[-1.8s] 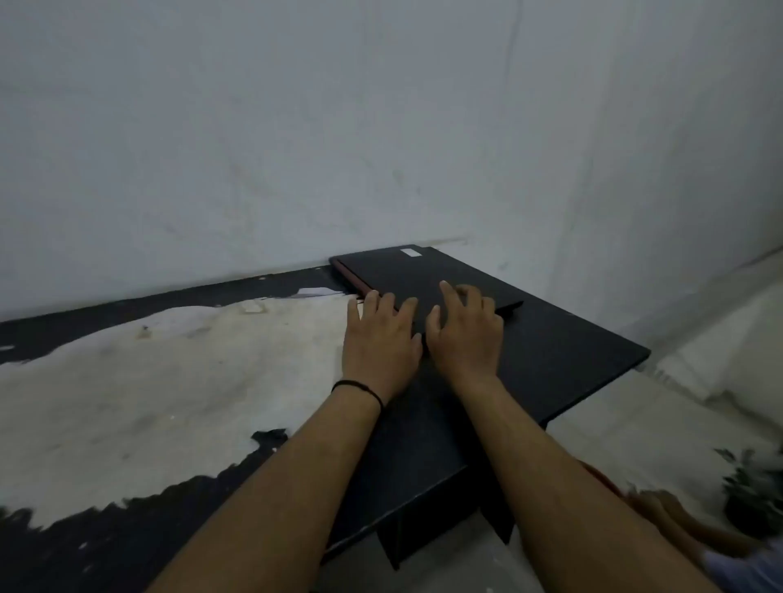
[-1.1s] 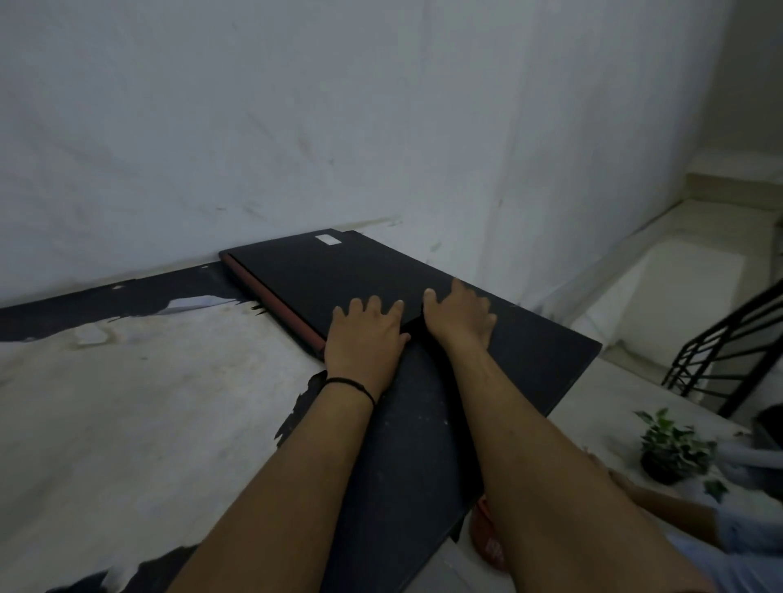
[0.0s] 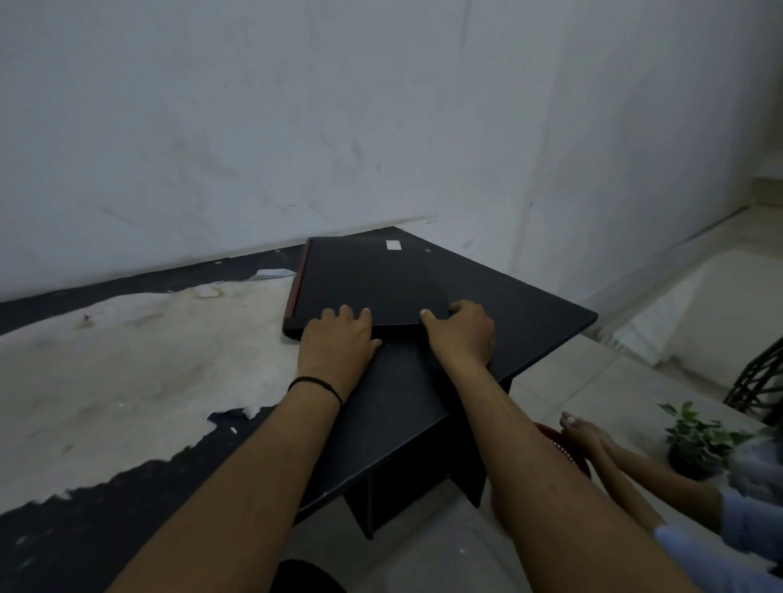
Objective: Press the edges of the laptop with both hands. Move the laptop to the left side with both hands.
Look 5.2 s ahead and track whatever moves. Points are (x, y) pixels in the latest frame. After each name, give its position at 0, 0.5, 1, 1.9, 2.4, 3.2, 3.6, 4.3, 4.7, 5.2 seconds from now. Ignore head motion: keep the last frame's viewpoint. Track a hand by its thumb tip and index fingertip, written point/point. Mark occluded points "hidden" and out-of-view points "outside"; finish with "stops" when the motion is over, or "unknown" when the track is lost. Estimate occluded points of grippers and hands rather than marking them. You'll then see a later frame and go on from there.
black laptop with red trim: (365, 281) (369, 282) (346, 284) (330, 292) (325, 304) (337, 325) (341, 332) (329, 330) stops
left hand: (378, 338)/(362, 306) (456, 323)/(427, 297) (424, 335)/(406, 302) (422, 303)/(400, 293) (426, 294)/(403, 291) (412, 348)/(404, 317) (380, 380)/(352, 335) (377, 383)/(373, 340) (356, 372)/(357, 334) (359, 362)/(358, 325)
right hand: (424, 308)/(445, 311) (461, 300)/(450, 300) (454, 306)/(446, 308) (414, 270)/(425, 274) (419, 256)/(421, 252) (453, 296)/(466, 296) (468, 316)/(473, 313) (463, 341)/(468, 306) (464, 343)/(473, 313) (435, 349)/(411, 308)

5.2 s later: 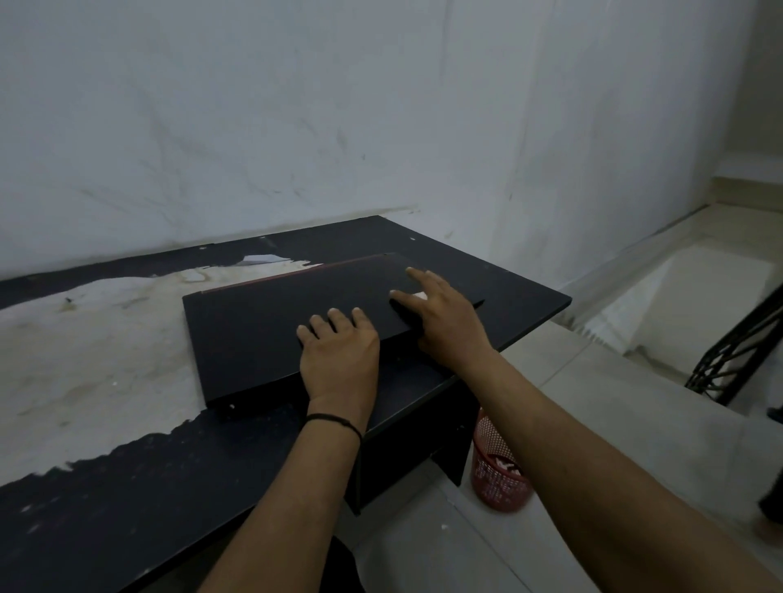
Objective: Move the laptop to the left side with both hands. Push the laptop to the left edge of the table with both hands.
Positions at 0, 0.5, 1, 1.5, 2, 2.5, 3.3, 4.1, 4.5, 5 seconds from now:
black laptop with red trim: (318, 317) (329, 318) (283, 308) (18, 346) outside outside outside outside outside outside
left hand: (350, 341)/(349, 306) (334, 341)/(335, 301) (256, 356)/(268, 297) outside outside outside outside outside outside outside
right hand: (422, 330)/(399, 291) (425, 338)/(400, 293) (381, 347)/(351, 305) (167, 380)/(118, 340) outside outside outside outside outside outside

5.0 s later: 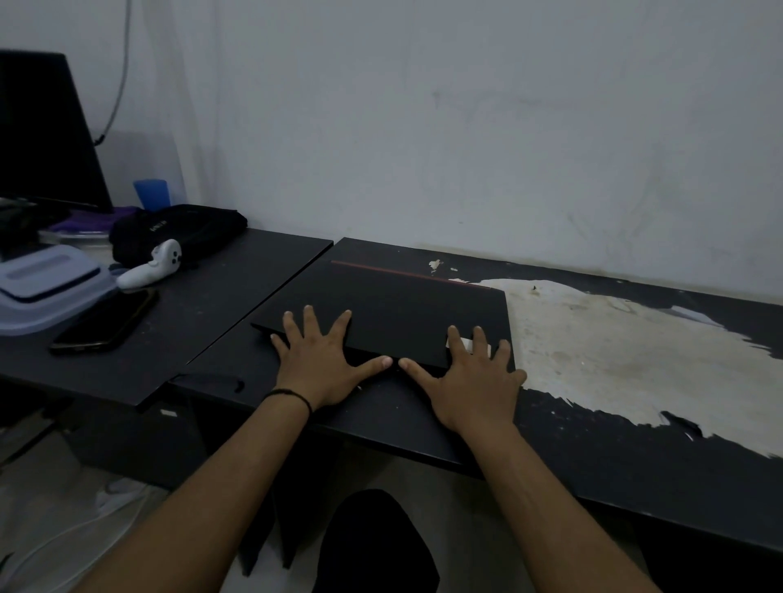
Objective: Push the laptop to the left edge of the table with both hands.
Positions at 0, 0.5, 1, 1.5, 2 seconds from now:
black laptop with red trim: (399, 312) (408, 281) (411, 265) stops
left hand: (389, 360)/(344, 310) (401, 309)/(363, 281) (406, 288)/(370, 265) (407, 282)/(370, 262) (408, 282)/(373, 265)
right hand: (407, 359)/(457, 326) (414, 315)/(456, 294) (418, 293)/(455, 275) stops

